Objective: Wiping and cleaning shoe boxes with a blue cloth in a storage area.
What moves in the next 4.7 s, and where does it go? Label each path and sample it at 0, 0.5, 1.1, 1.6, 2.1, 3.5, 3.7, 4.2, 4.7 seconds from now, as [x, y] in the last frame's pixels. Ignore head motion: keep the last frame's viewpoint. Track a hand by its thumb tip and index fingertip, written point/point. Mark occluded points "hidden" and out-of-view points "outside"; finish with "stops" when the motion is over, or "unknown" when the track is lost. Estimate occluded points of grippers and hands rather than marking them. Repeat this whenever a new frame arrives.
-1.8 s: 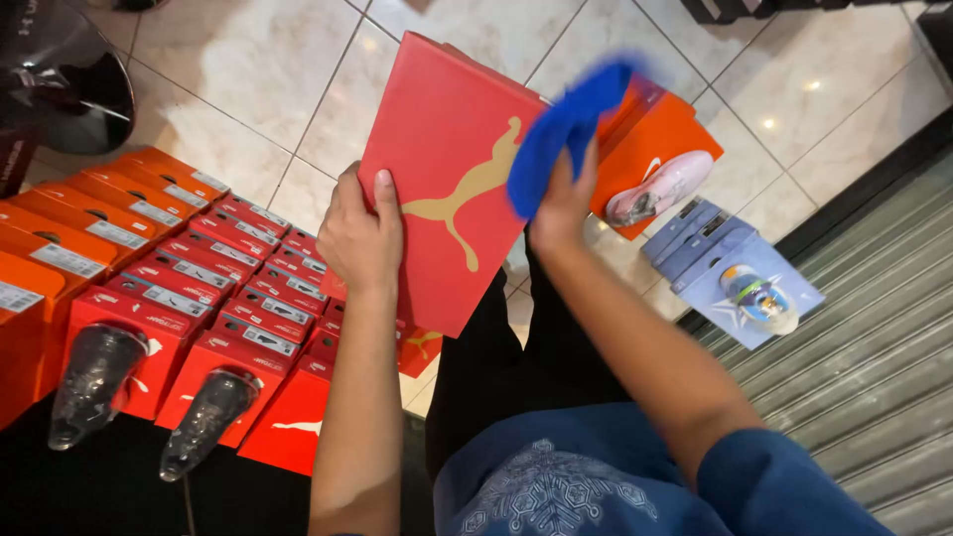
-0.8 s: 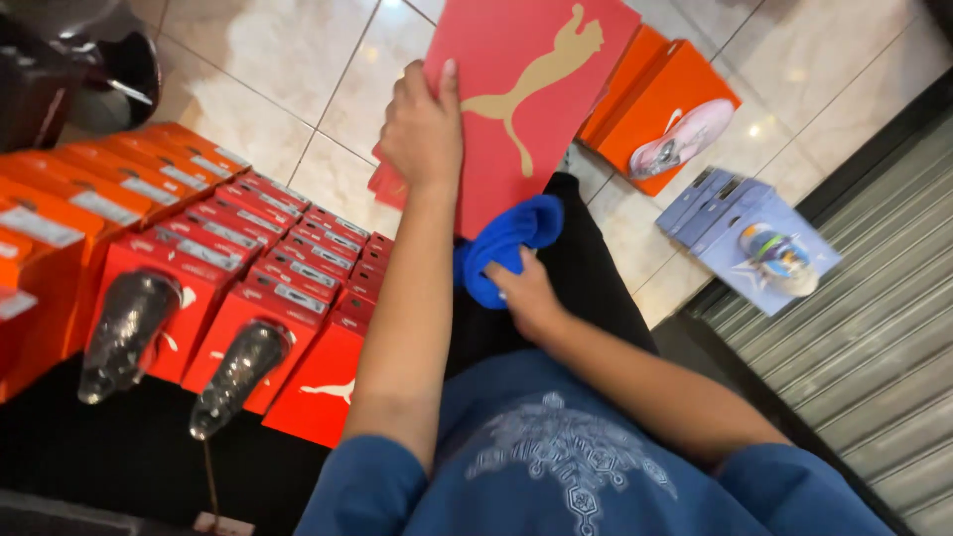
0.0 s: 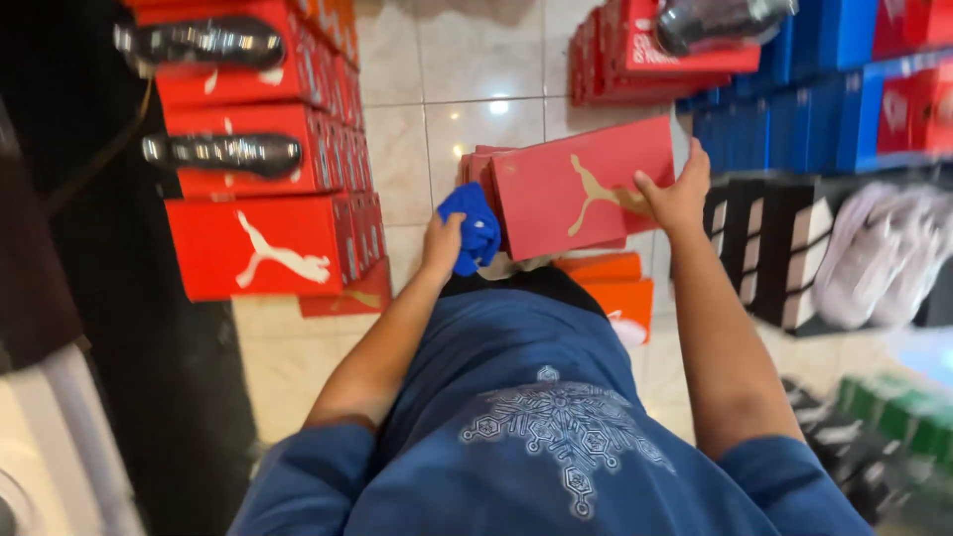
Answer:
blue cloth: [472, 228] [476, 167] [492, 127] [634, 94] [476, 136] [621, 272] [553, 261] [531, 256] [590, 269]
red Puma shoe box with gold logo: [584, 188] [584, 181] [598, 178] [586, 178] [590, 173] [561, 233] [559, 227] [549, 239] [555, 234]
left hand: [465, 214]/[460, 209] [485, 169]/[483, 178] [523, 131]/[509, 128] [687, 110]/[682, 113] [510, 127]/[492, 126] [493, 248]/[469, 233] [475, 253]/[472, 244] [457, 269]/[468, 261] [459, 269]/[468, 258]
right hand: [635, 175]/[694, 138] [618, 184]/[662, 138] [626, 185]/[683, 135] [632, 192]/[692, 137] [624, 180]/[688, 131] [635, 271]/[630, 223] [547, 268]/[549, 228] [535, 271]/[533, 243] [596, 276]/[586, 244]

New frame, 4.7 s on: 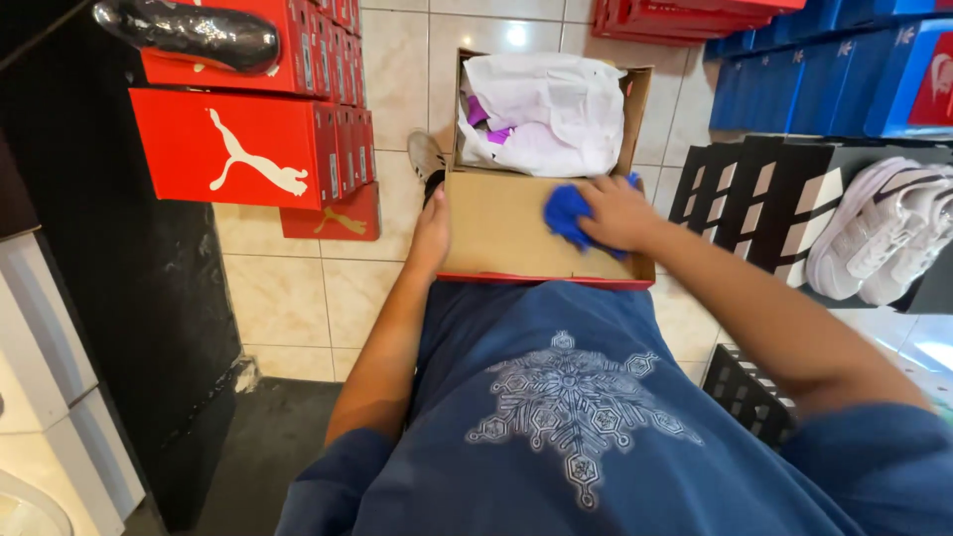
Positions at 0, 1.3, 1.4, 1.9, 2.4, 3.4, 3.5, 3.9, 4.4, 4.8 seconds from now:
blue cloth: [576, 214] [820, 172] [718, 176] [605, 181] [500, 307] [334, 286] [336, 282] [331, 284] [380, 306] [450, 366]
red Puma shoe box with gold logo: [548, 167] [550, 126] [539, 132] [525, 129] [396, 281] [287, 265] [298, 263] [310, 269] [307, 230] [307, 230]
left hand: [439, 191]/[449, 183] [441, 130]/[453, 177] [454, 136]/[449, 162] [448, 128]/[434, 129] [301, 314]/[296, 317] [233, 269]/[236, 268] [247, 263]/[252, 261] [247, 265]/[244, 260] [298, 292]/[289, 281] [366, 331]/[365, 317]
right hand: [582, 223]/[576, 187] [847, 139]/[829, 120] [718, 154]/[719, 134] [591, 161]/[601, 161] [474, 311]/[479, 283] [322, 275]/[342, 258] [333, 277]/[349, 256] [327, 276]/[348, 256] [371, 295]/[390, 282] [461, 353]/[449, 341]

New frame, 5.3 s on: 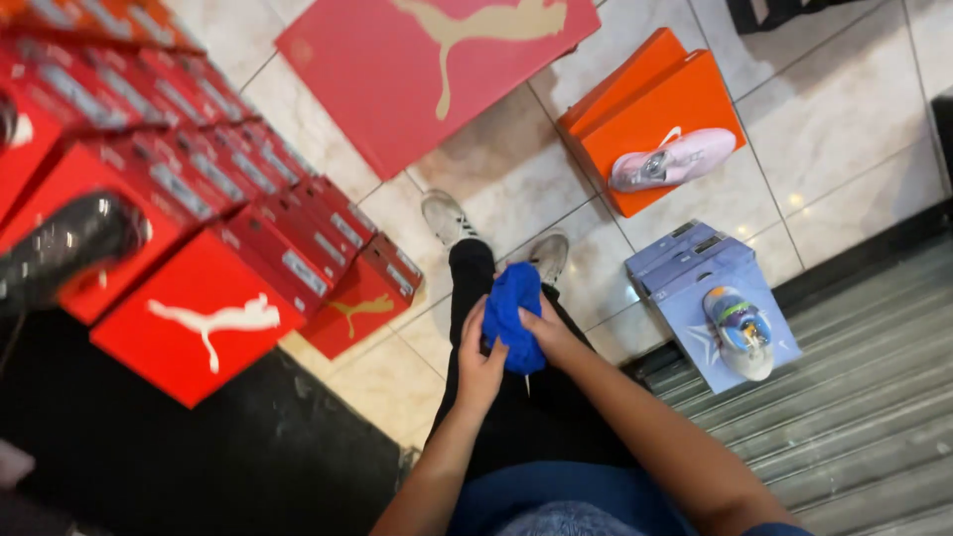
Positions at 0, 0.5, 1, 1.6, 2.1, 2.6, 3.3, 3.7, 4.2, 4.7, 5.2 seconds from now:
blue cloth: [514, 317] [529, 263] [672, 182] [663, 151] [567, 188] [528, 196] [643, 138] [673, 159] [686, 124] outside outside
small orange Nike shoe box: [661, 131] [661, 131] [661, 131] [609, 114] [519, 129] [478, 199] [514, 127] [514, 127] hidden hidden hidden
small pink sneaker: [673, 161] [673, 161] [673, 161] [595, 174] [507, 190] [491, 200] [511, 156] [511, 156] hidden hidden hidden
orange Nike shoe box: [622, 85] [622, 85] [622, 85] [622, 85] [622, 85] [622, 85] [594, 125] [617, 134] [579, 61] outside outside
left hand: [508, 333]/[491, 301] [448, 239]/[448, 230] [547, 148]/[525, 150] [562, 119]/[547, 136] [460, 151]/[446, 179] [418, 177]/[401, 189] [553, 158]/[540, 158] [569, 148]/[556, 140] [456, 66]/[433, 46] outside outside
right hand: [509, 306]/[513, 270] [536, 249]/[548, 237] [698, 169]/[697, 168] [672, 131]/[667, 131] [567, 172]/[566, 161] [529, 175]/[534, 176] [651, 129]/[661, 105] [685, 156]/[687, 146] [712, 104]/[718, 95] outside outside

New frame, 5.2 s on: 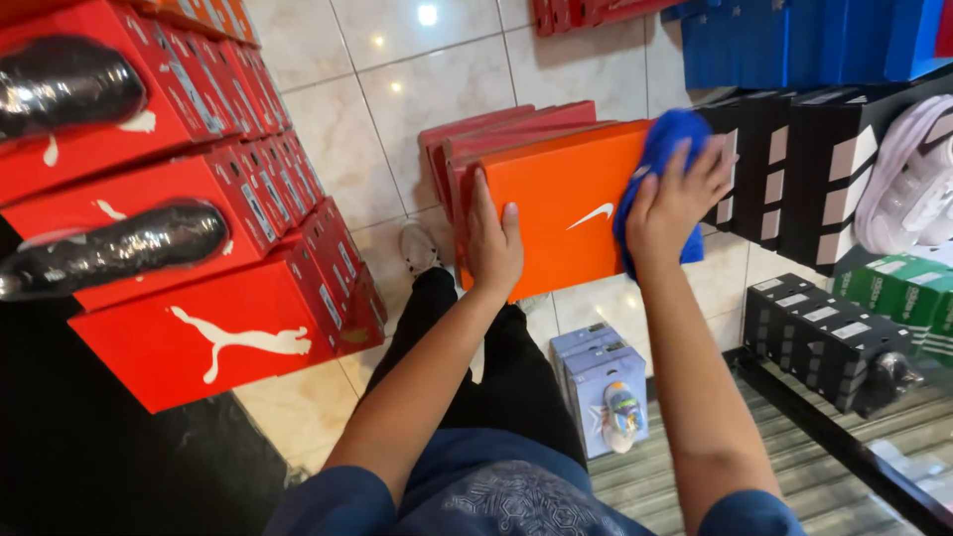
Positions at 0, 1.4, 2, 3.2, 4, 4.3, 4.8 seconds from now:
blue cloth: [666, 171] [597, 218] [732, 173] [614, 249] [538, 351] [596, 335] [519, 240]
orange Nike shoe box: [566, 211] [643, 184] [658, 167] [651, 197] [645, 207] [629, 207] [633, 210]
left hand: [513, 207]/[481, 173] [520, 191]/[501, 162] [560, 181]/[533, 152] [544, 192]/[520, 165] [551, 212]/[525, 179] [626, 438]/[613, 345] [539, 258]/[525, 236]
right hand: [647, 176]/[680, 136] [555, 238]/[554, 199] [691, 159]/[719, 124] [654, 266]/[632, 266] [558, 344]/[540, 319] [627, 349]/[609, 311] [662, 210]/[722, 175]

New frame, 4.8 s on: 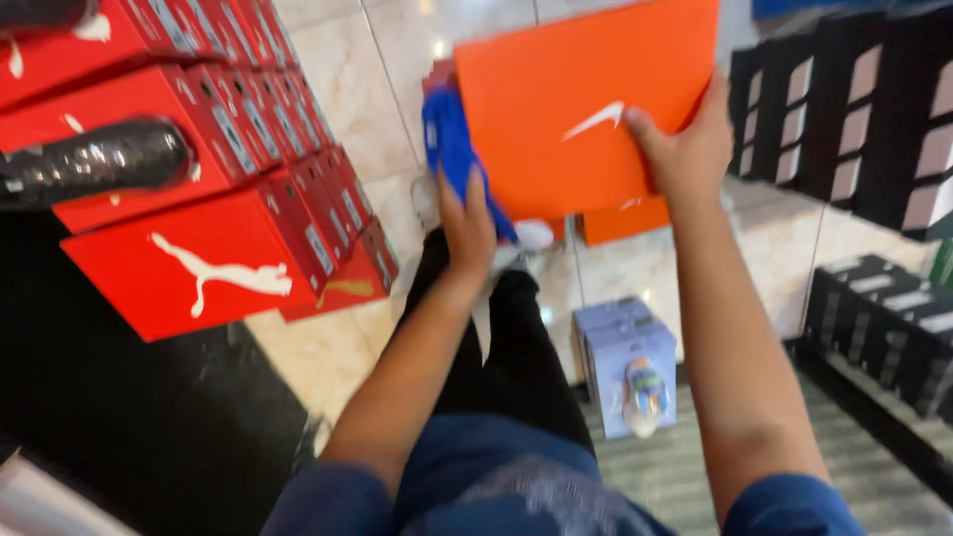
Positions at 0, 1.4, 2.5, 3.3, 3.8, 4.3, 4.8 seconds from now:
blue cloth: [453, 153] [646, 301] [569, 294] [611, 291] outside [672, 266] [638, 391]
orange Nike shoe box: [585, 112] [622, 223] [581, 273] [582, 272] [598, 315] [564, 184] [525, 324]
left hand: [475, 175]/[463, 151] [638, 326]/[629, 275] [481, 350]/[508, 329] [478, 342]/[501, 324] [446, 400]/[473, 318] [475, 211]/[446, 174] [449, 374]/[408, 341]
right hand: [632, 118]/[706, 65] [719, 360]/[743, 277] [544, 339]/[549, 328] [590, 323]/[597, 281] outside [677, 230]/[680, 203] [635, 375]/[639, 319]

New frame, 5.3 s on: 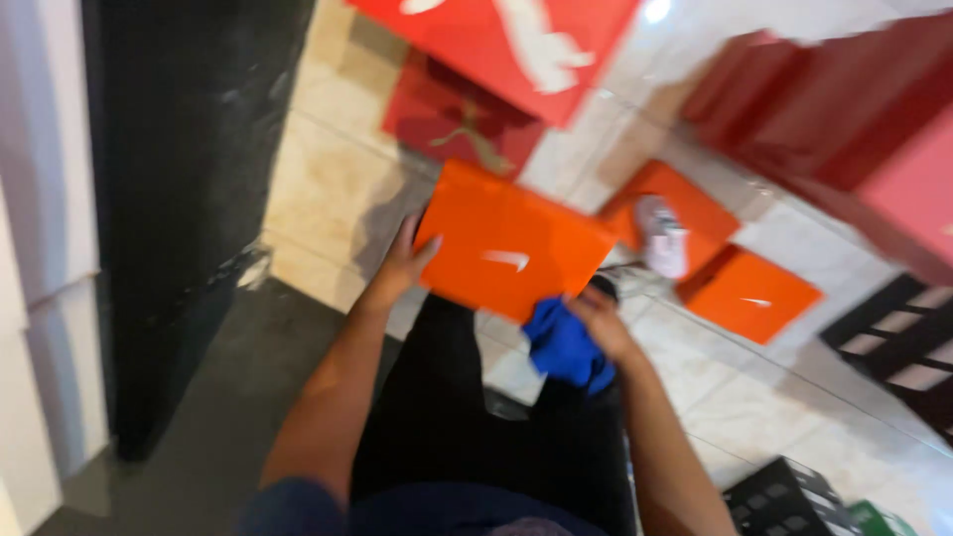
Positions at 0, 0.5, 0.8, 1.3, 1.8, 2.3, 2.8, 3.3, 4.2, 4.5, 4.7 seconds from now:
blue cloth: [567, 344] [484, 194] [483, 184] [488, 192] [662, 348] [780, 347] [764, 397] [799, 535] outside outside outside
orange Nike shoe box: [509, 246] [454, 110] [444, 107] [437, 108] [561, 133] stops
orange Nike shoe box: [752, 295] [752, 295] [752, 295] [752, 295] [752, 295] [746, 291] [756, 335] [864, 426] outside outside outside
left hand: [444, 238]/[423, 207] [396, 93]/[387, 62] [393, 88]/[384, 59] [385, 97]/[368, 63] [591, 275]/[594, 266] [756, 286]/[743, 263] [795, 323]/[795, 301] outside outside outside outside
right hand: [569, 304]/[568, 291] [490, 151]/[507, 151] [492, 144]/[508, 143] [499, 160]/[510, 159] [690, 339]/[681, 340] [804, 349]/[809, 352] [792, 405]/[788, 401] outside outside outside outside

